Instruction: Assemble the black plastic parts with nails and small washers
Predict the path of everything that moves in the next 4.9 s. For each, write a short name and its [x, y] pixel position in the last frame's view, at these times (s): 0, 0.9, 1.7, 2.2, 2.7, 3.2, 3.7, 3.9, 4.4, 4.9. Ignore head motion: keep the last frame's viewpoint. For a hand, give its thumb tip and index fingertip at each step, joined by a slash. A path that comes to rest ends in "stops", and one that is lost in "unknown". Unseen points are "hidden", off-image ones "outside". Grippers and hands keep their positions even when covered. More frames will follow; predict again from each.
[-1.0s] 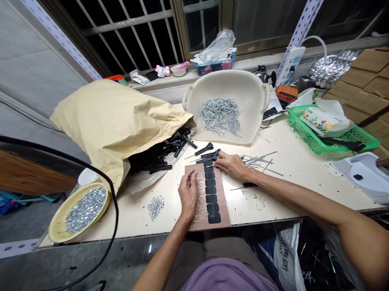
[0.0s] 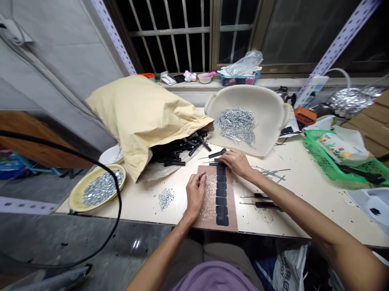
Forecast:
black plastic part with nail: [218, 153] [218, 162] [210, 199] [217, 200] [219, 200] [218, 199] [215, 202] [227, 194] [234, 167] [250, 190]
left hand: [203, 175]/[205, 170] [183, 213]/[188, 213] [182, 197]/[185, 195] [186, 198]/[188, 197] [190, 197]/[193, 196] [191, 199]/[193, 198] [194, 198]/[196, 199] [202, 194]/[203, 186] [212, 191]/[210, 180] [210, 188]/[205, 178]
right hand: [223, 159]/[222, 160] [218, 169]/[212, 164] [197, 201]/[192, 197] [200, 201]/[198, 199] [202, 200]/[203, 200] [201, 201]/[204, 201] [203, 201]/[202, 201] [216, 192]/[214, 191] [228, 172]/[228, 174] [227, 187]/[226, 191]

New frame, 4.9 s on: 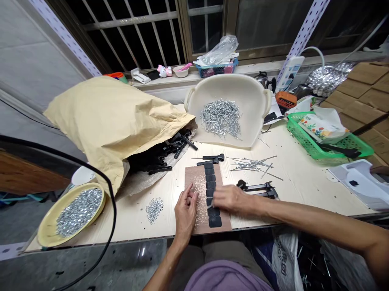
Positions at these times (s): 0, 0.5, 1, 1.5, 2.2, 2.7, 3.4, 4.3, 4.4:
black plastic part with nail: [238, 187] [235, 176] [238, 182] hidden hidden hidden hidden hidden hidden
black plastic part with nail: [213, 158] [213, 158] [213, 158] [210, 158] [210, 154] [201, 194] [210, 194] stops
left hand: [197, 194]/[191, 183] [197, 194]/[192, 183] [196, 194]/[192, 184] [194, 199]/[195, 190] [157, 202]/[160, 205] [167, 195]/[169, 196] [178, 196]/[179, 192] [181, 197]/[183, 194] [181, 197]/[183, 195]
right hand: [215, 189]/[216, 192] [215, 185]/[216, 187] [218, 193]/[219, 194] [210, 164]/[210, 162] [201, 159]/[200, 156] [184, 200]/[177, 196] [192, 197]/[190, 196] [192, 198]/[194, 197] [191, 198]/[194, 198]

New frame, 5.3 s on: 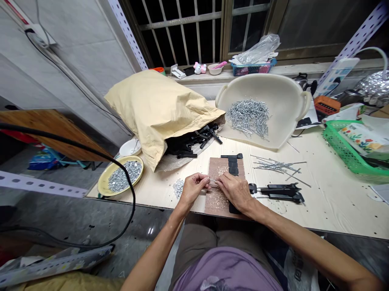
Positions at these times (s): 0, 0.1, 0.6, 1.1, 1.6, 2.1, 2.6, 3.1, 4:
black plastic part with nail: [236, 185] [235, 185] [237, 183] [232, 184] [237, 182] [242, 180] [255, 165] [265, 177] [270, 179]
left hand: [211, 178]/[210, 180] [211, 179]/[210, 179] [210, 177]/[209, 177] [211, 177]/[210, 178] [212, 176]/[211, 177] [209, 168]/[214, 172] [222, 176]/[224, 173] [219, 174]/[222, 170] [218, 174]/[222, 170]
right hand: [218, 181]/[220, 183] [218, 182]/[220, 184] [219, 180]/[221, 183] [218, 180]/[221, 186] [222, 178]/[223, 181] [226, 176]/[226, 176] [243, 167]/[242, 169] [244, 175]/[243, 180] [253, 176]/[252, 177]

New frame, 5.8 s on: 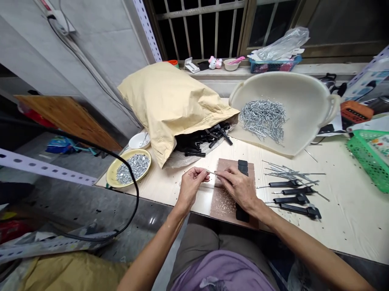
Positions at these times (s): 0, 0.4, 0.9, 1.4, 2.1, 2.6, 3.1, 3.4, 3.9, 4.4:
black plastic part with nail: [231, 178] [235, 179] [243, 183] [243, 183] [245, 185] [263, 169] [260, 168] [265, 179] [261, 167] [281, 186]
left hand: [207, 171]/[207, 172] [212, 171]/[210, 172] [216, 175]/[215, 173] [215, 176]/[216, 174] [223, 177]/[224, 175] [235, 178]/[232, 166] [231, 175]/[228, 165] stops
right hand: [221, 178]/[215, 173] [225, 178]/[220, 175] [228, 181]/[226, 179] [227, 181]/[228, 182] [233, 181]/[230, 181] [256, 165]/[255, 166] [254, 174]/[254, 177] [253, 178]/[253, 182] [253, 171]/[253, 173] [267, 180]/[264, 178]

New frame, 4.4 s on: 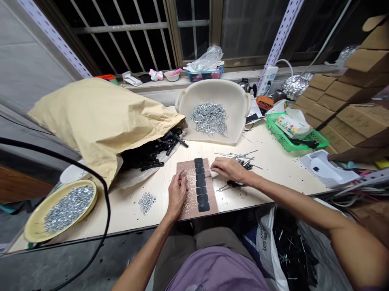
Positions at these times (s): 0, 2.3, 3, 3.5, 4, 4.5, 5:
bunch of black plastic parts: hidden hidden [149, 163] [158, 151] [159, 145] [161, 157] [155, 169]
left hand: [186, 177]/[184, 169] [184, 180]/[187, 173] [148, 171]/[150, 166] [161, 155]/[162, 155] [164, 148]/[163, 153] [166, 161]/[167, 159] [156, 162]/[160, 164]
right hand: [214, 171]/[213, 170] [336, 242]/[341, 224] [175, 142]/[181, 144] [176, 147]/[178, 144] [161, 142]/[166, 145] [170, 162]/[171, 160] [158, 173]/[156, 171]

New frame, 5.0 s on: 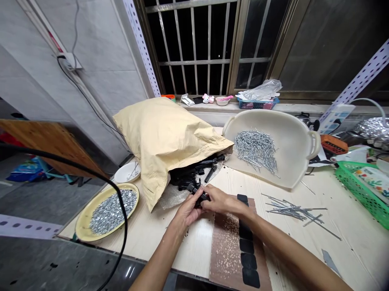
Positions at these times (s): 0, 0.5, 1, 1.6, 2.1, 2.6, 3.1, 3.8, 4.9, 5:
bunch of black plastic parts: [201, 195] [191, 189] [194, 187] [191, 188] [200, 192] [201, 194] [253, 221] [261, 224] [275, 223] [279, 225]
few long steel nails: hidden hidden hidden hidden hidden hidden [292, 202] [317, 230] [320, 212] [320, 221]
left hand: [204, 187]/[206, 189] [203, 186]/[200, 185] [206, 191]/[204, 189] [203, 191]/[202, 193] [205, 191]/[203, 187] [217, 202]/[212, 195] [273, 245]/[267, 239] [282, 248]/[274, 235] [283, 238]/[277, 235] [290, 242]/[280, 239]
right hand: [203, 200]/[200, 197] [211, 175]/[212, 179] [202, 164]/[203, 163] [218, 171]/[220, 165] [208, 189]/[204, 188] unknown

